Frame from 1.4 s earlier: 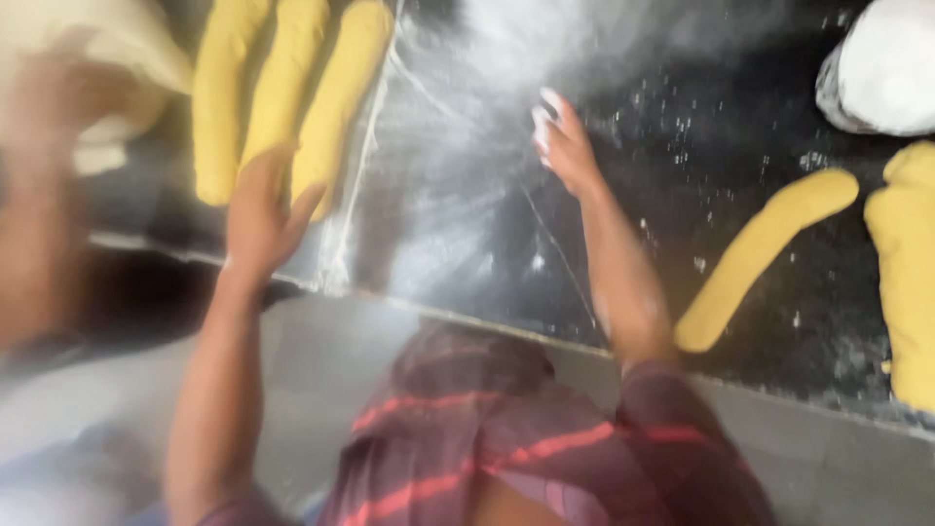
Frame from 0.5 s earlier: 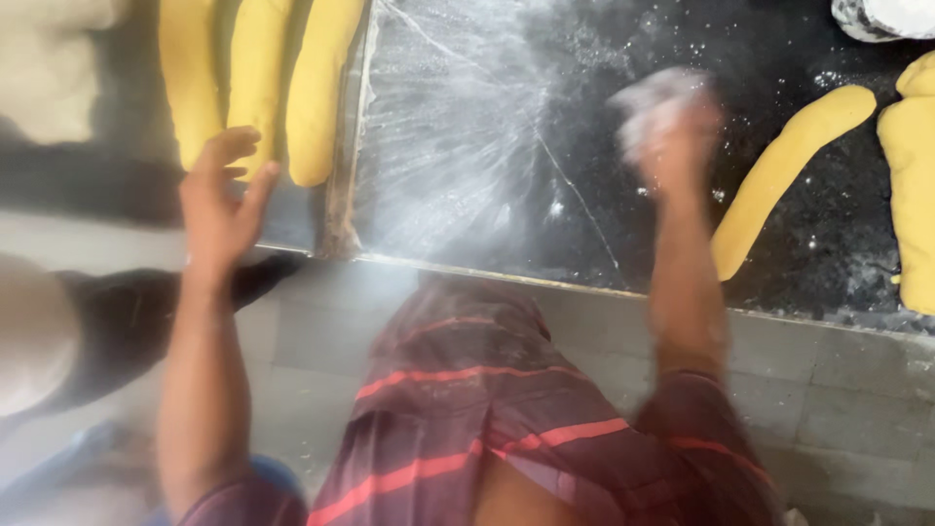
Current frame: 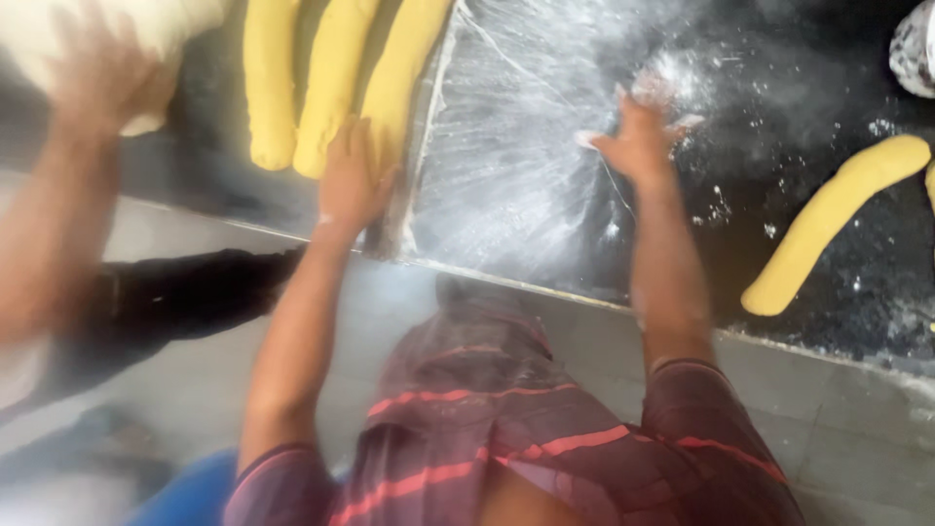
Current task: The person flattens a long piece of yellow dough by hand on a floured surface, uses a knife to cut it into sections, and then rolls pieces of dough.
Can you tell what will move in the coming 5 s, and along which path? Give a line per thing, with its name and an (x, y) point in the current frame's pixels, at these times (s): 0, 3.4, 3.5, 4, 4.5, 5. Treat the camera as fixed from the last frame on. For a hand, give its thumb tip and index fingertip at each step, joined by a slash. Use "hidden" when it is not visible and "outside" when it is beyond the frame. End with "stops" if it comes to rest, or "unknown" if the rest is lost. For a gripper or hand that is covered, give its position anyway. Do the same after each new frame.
long piece of yellow dough: (400, 66) (505, 143) (511, 130) stops
left hand: (395, 170)/(362, 121) (497, 237)/(458, 159) (497, 232)/(452, 153) (495, 232)/(443, 157) (491, 245)/(444, 172) (438, 248)/(421, 188)
right hand: (595, 129)/(624, 93) (482, 130)/(501, 97) (469, 138)/(490, 100) (470, 135)/(492, 91) (460, 171)/(479, 128) (451, 222)/(466, 165)

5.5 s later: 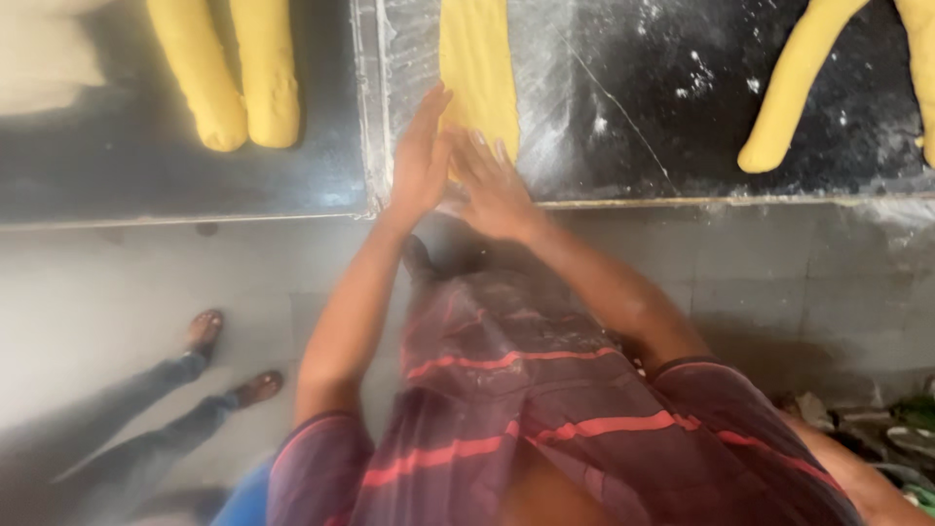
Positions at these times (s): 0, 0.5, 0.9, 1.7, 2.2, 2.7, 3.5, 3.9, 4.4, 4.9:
long piece of yellow dough: (476, 56) (478, 48) (478, 65) (478, 20) (479, 25) (476, 3) (470, 1) outside stops
left hand: (447, 134)/(446, 95) (518, 150)/(485, 103) (516, 111)/(487, 91) (513, 14)/outside outside outside outside outside outside outside
right hand: (453, 197)/(450, 143) (473, 157)/(472, 112) (473, 124)/(479, 114) (466, 45)/outside (460, 35)/outside outside outside outside outside outside

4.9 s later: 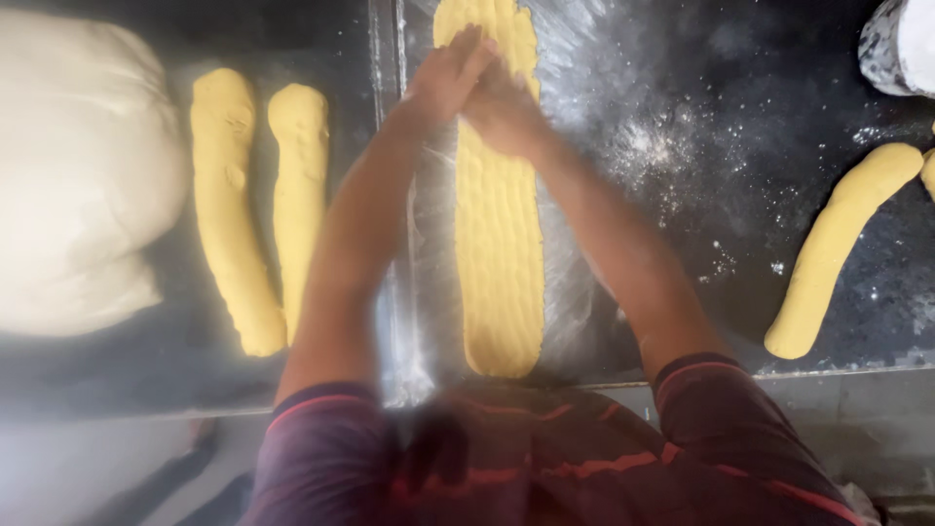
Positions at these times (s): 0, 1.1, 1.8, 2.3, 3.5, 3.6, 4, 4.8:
long piece of yellow dough: (495, 175) (497, 211) (492, 234) (498, 293) (505, 269) (500, 269) (504, 269) (495, 286)
left hand: (485, 58)/(471, 32) (378, 245)/(393, 223) (399, 308)/(414, 283) (424, 361)/(436, 332) (483, 383)/(489, 355) (485, 377)/(489, 352) (491, 379)/(493, 361) (446, 379)/(450, 351)
right hand: (458, 121)/(471, 71) (448, 255)/(463, 206) (463, 321)/(465, 279) (456, 368)/(456, 321) (506, 383)/(500, 352) (512, 375)/(499, 351) (508, 370)/(501, 348) (458, 393)/(457, 349)

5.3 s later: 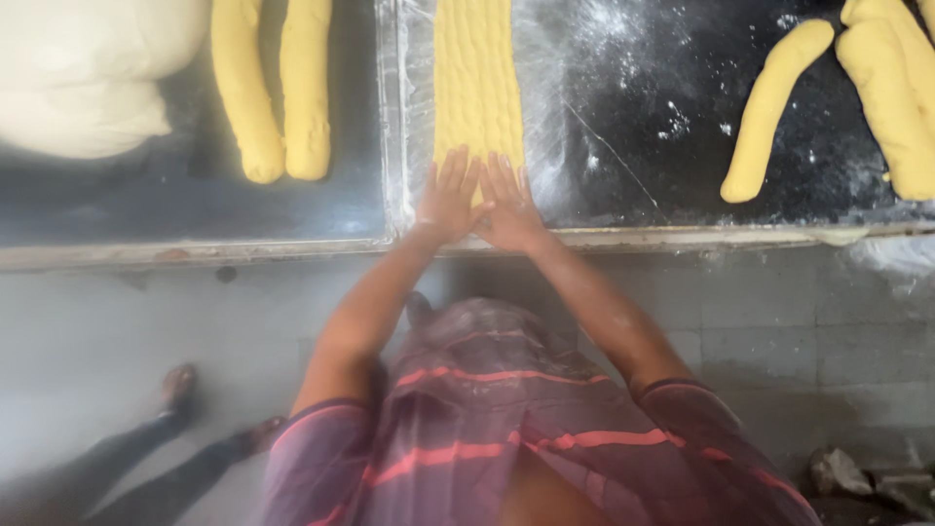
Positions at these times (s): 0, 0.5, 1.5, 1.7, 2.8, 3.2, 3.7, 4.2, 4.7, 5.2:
left hand: (494, 196)/(476, 158) (502, 191)/(473, 152) (501, 191)/(473, 153) (503, 187)/(474, 155) (496, 201)/(469, 158) (497, 200)/(474, 154) (494, 204)/(473, 159) (496, 203)/(472, 157) (504, 182)/(483, 157) (499, 146)/(475, 143)
right hand: (474, 220)/(483, 169) (471, 194)/(481, 150) (471, 200)/(482, 152) (473, 197)/(481, 156) (467, 201)/(477, 158) (469, 203)/(482, 157) (460, 213)/(480, 160) (459, 211)/(480, 157) (466, 196)/(479, 154) (478, 163)/(483, 137)

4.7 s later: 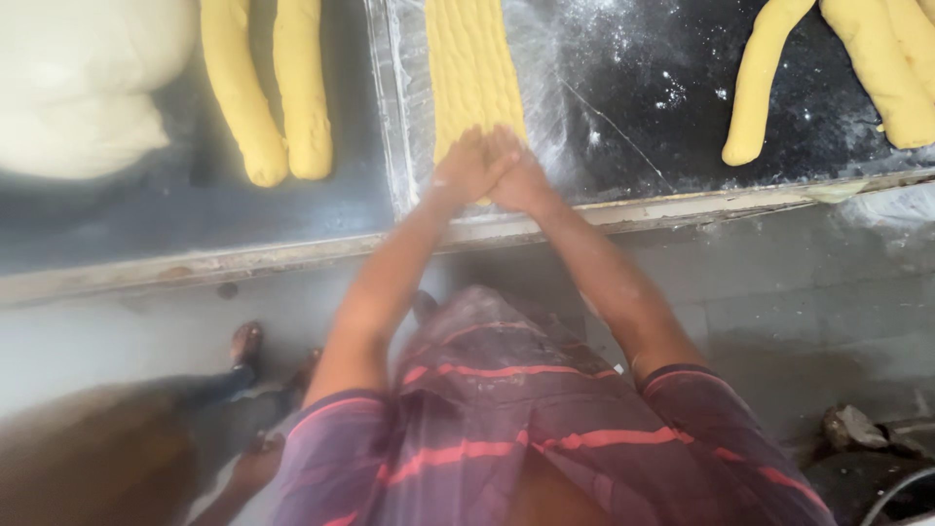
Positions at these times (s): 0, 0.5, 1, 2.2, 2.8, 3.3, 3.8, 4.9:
long piece of yellow dough: (472, 61) (470, 61) (474, 41) (471, 29) (470, 15) (472, 31) stops
left hand: (514, 157)/(488, 137) (504, 123)/(477, 124) (505, 110)/(475, 91) (506, 76)/(488, 73) (501, 47)/(478, 40) (500, 5)/outside outside outside
right hand: (475, 177)/(484, 133) (483, 143)/(485, 117) (478, 125)/(481, 94) (476, 96)/(480, 68) (474, 53)/(476, 25) (463, 30)/outside (464, 12)/outside outside

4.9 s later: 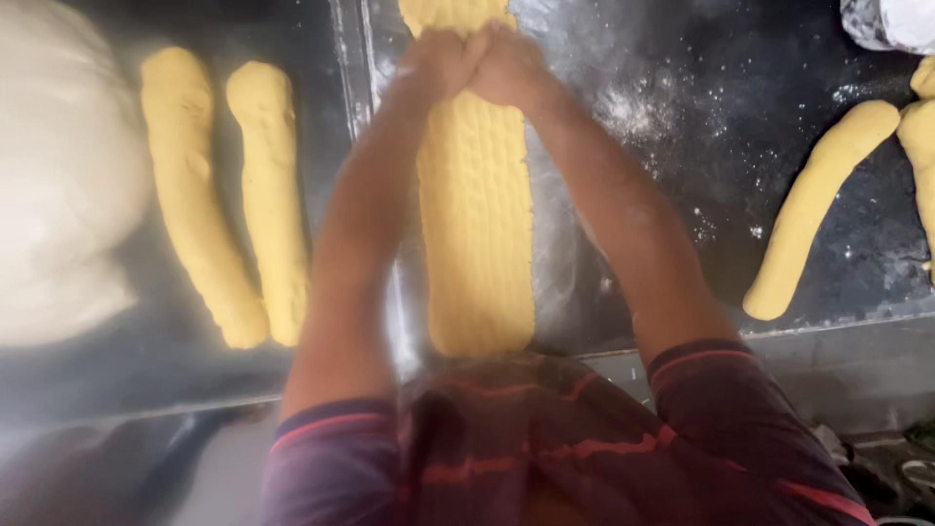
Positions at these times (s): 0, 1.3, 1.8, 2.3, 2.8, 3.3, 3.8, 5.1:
long piece of yellow dough: (473, 153) (470, 129) (470, 123) (471, 124) (471, 121) (472, 139) (467, 148) (468, 221)
left hand: (491, 59)/(455, 49) outside outside outside outside (484, 25)/outside (386, 82)/(401, 51) (424, 287)/(420, 239)
right hand: (468, 92)/(481, 51) outside outside outside outside (456, 41)/outside (424, 115)/(432, 63) (430, 289)/(429, 238)

